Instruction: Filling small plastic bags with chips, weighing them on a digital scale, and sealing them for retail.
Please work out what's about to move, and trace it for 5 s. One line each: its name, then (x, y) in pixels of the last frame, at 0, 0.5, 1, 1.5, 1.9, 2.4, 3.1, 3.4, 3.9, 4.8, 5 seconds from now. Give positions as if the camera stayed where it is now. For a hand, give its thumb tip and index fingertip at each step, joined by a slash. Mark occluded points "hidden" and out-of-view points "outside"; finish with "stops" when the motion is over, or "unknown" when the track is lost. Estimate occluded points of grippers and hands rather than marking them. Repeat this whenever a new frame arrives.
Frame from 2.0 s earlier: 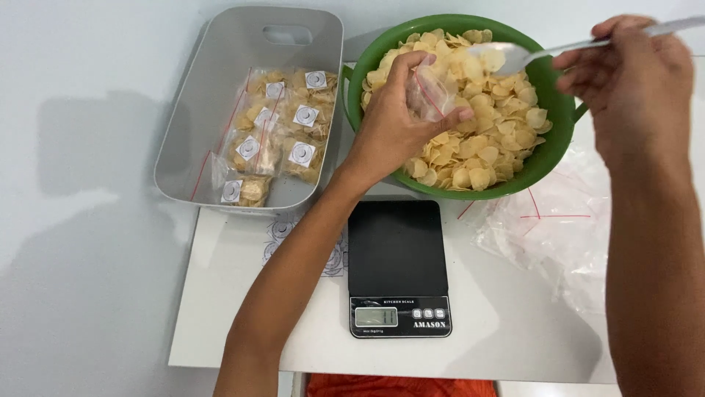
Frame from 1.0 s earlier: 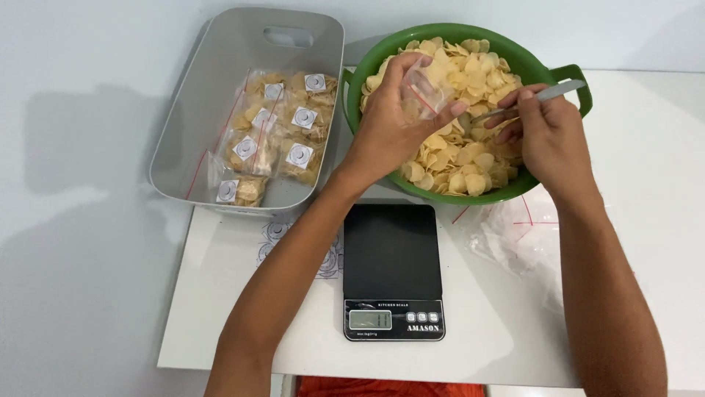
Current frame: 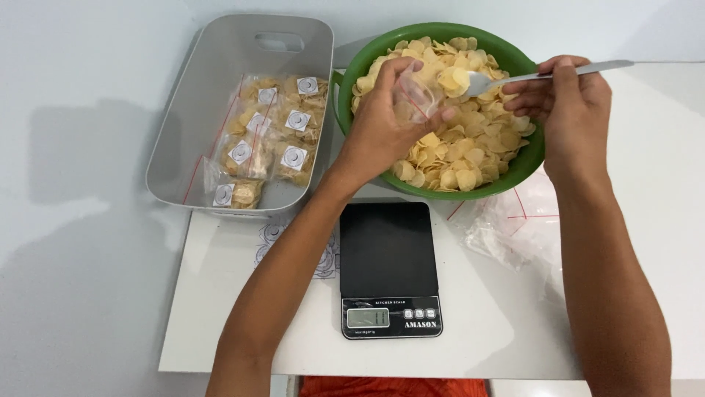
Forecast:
metal spoon: (531, 76) (522, 84) (493, 111) (503, 102) (512, 96) (541, 79) (491, 113) (501, 107) (494, 102) (561, 64) (524, 83)
left hand: (452, 114)/(420, 67) (457, 126)/(421, 64) (449, 109)/(418, 62) (450, 107)/(420, 64) (444, 101)/(419, 63) (456, 122)/(424, 67) (436, 98)/(412, 52) (440, 99)/(411, 54) (440, 99)/(414, 55) (453, 117)/(421, 63) (458, 117)/(427, 63)
right hand: (565, 60)/(545, 73) (544, 72)/(527, 79) (503, 93)/(476, 121) (523, 85)/(502, 103) (535, 79)/(514, 93) (576, 64)/(547, 72) (504, 95)/(479, 117) (518, 91)/(495, 106) (504, 86)/(483, 106) (604, 47)/(568, 64) (553, 70)/(528, 77)

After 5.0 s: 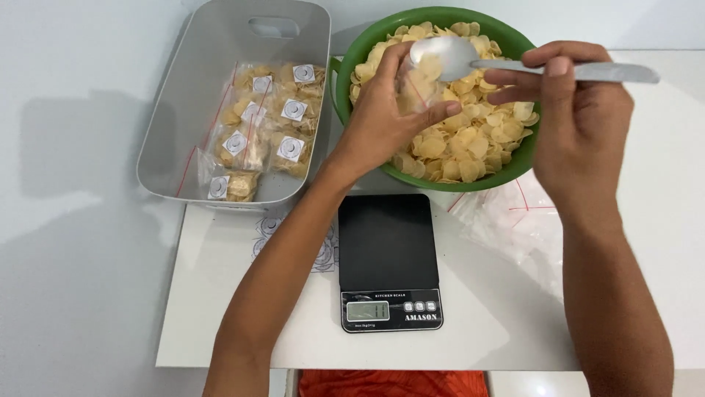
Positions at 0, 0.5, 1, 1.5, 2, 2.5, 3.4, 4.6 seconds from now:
metal spoon: (529, 68) (510, 85) (491, 101) (509, 87) (536, 69) (565, 56) (486, 99) (541, 59)
small clear zip bag of chips, unlabeled: (419, 85) (401, 84) (405, 86) (408, 87) (414, 88) stops
left hand: (459, 105)/(427, 49) (443, 88)/(413, 57) (446, 91)/(418, 66) (449, 94)/(420, 62) (450, 98)/(421, 57) stops
right hand: (561, 54)/(533, 63) (532, 70)/(496, 99) (504, 87)/(485, 105) (527, 76)/(505, 85) (569, 53)/(542, 67) (606, 35)/(571, 52) (500, 84)/(484, 110) (582, 40)/(555, 54)

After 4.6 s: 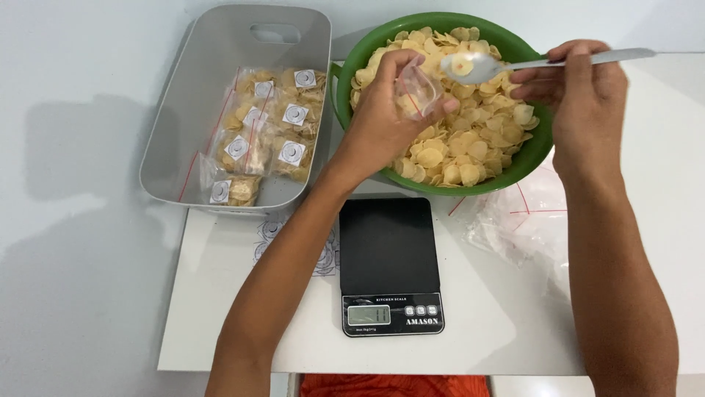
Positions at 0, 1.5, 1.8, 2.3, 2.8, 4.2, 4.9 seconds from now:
metal spoon: (542, 63) hidden (485, 122) stops
small clear zip bag of chips, unlabeled: (415, 93) (427, 160) (476, 147) (459, 150) (450, 185) (416, 201) (414, 199)
left hand: (452, 105)/(423, 59) (411, 78)/(477, 55) (468, 197)/(485, 132) (459, 206)/(458, 166) (443, 218)/(467, 182) (387, 172)/(394, 170) (395, 174)/(394, 151)
right hand: (583, 43)/(556, 57) (460, 151)/(465, 120) (502, 124)/(531, 127) (464, 169)/(457, 156) (480, 172)/(490, 163) (449, 192)/(453, 190) (444, 184)/(455, 168)

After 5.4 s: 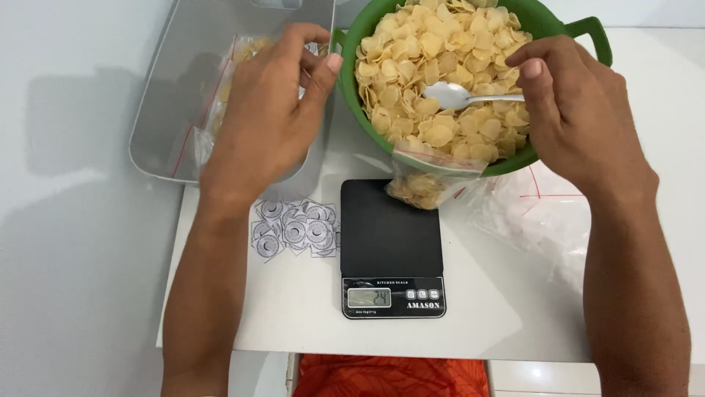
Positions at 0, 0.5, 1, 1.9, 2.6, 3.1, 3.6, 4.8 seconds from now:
small clear zip bag of chips, unlabeled: (430, 179) (430, 179) (430, 179) (428, 202) (430, 184) (421, 181) (421, 181) (478, 91)
left hand: (336, 58)/(330, 46) (335, 65)/(325, 47) (379, 121)/(382, 109) (435, 178)/(440, 178) (428, 175)/(439, 155) (422, 136)/(428, 100) (351, 93)/(369, 82) (458, 144)/(449, 90)
right hand: (534, 59)/(517, 64) (501, 67)/(499, 77) (497, 80)/(499, 84) (495, 82)/(502, 86) (497, 82)/(500, 86) (497, 83)/(501, 86) (497, 82)/(501, 86) (565, 45)/(549, 52)

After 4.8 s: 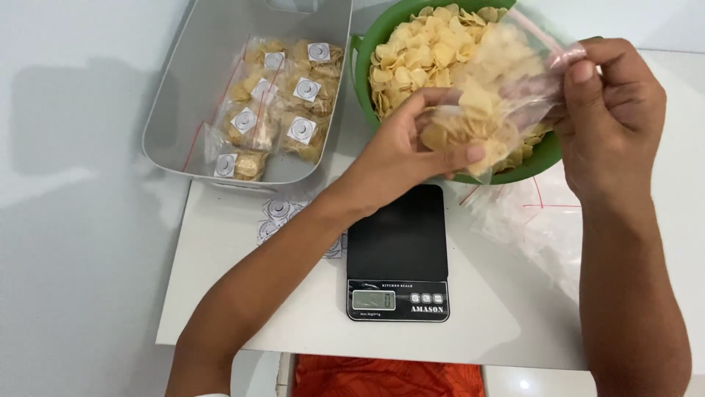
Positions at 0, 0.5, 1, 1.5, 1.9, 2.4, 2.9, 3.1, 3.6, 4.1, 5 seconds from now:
metal spoon: hidden (511, 113) (532, 85) (531, 97) (553, 86) (548, 92) (521, 106) (524, 102) (560, 72) (550, 82) (521, 101)
small clear zip bag of chips, unlabeled: (493, 101) (427, 58) (413, 63) (417, 61) (433, 81) (449, 76) (432, 69) (428, 70) (441, 107) (442, 112) (455, 99)
left hand: (476, 151)/(463, 100) (418, 90)/(403, 75) (425, 108)/(408, 53) (419, 98)/(404, 45) (427, 112)/(427, 64) (430, 109)/(430, 84) (414, 95)/(417, 70) (414, 89)/(417, 53) (419, 123)/(428, 81) (423, 123)/(434, 96) (460, 107)/(446, 46)
right hand: (577, 62)/(561, 68) (525, 116)/(526, 107) (570, 97)/(543, 76) (548, 100)/(548, 97) (569, 89)/(585, 92) (558, 95)/(564, 94) (530, 104)/(530, 100) (538, 104)/(543, 104) (577, 74)/(586, 83) (572, 85)/(581, 93) (530, 103)/(531, 100)

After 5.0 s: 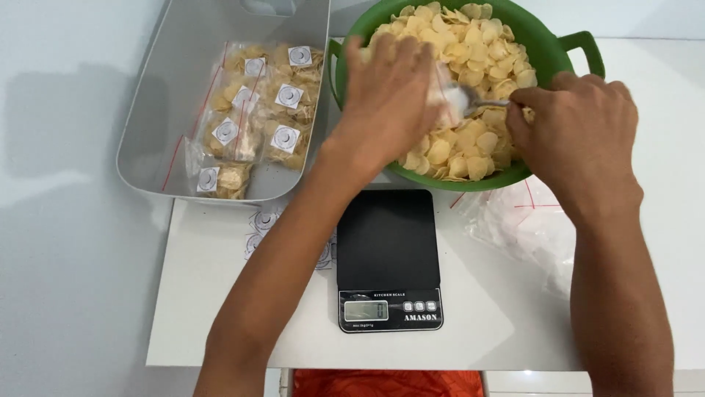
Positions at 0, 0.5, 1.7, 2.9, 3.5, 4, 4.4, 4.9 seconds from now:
metal spoon: (507, 103) (517, 100) (506, 96) (516, 117) stops
small clear zip bag of chips, unlabeled: (441, 101) (440, 96) (442, 96) (467, 96) (431, 182) (408, 194) stops
left hand: (446, 109)/(429, 47) (429, 106)/(435, 76) (436, 81)/(430, 79) (480, 81)/(474, 79) (422, 174)/(372, 184) (383, 179)/(348, 192) (385, 176)/(375, 178) (382, 165)/(373, 169)
right hand: (517, 102)/(519, 99) (538, 108)/(540, 105) (514, 95)/(526, 97) (501, 77)/(507, 86) (494, 184)/(493, 165) (461, 197)/(459, 191) (466, 188)/(462, 183) (463, 184)/(470, 181)

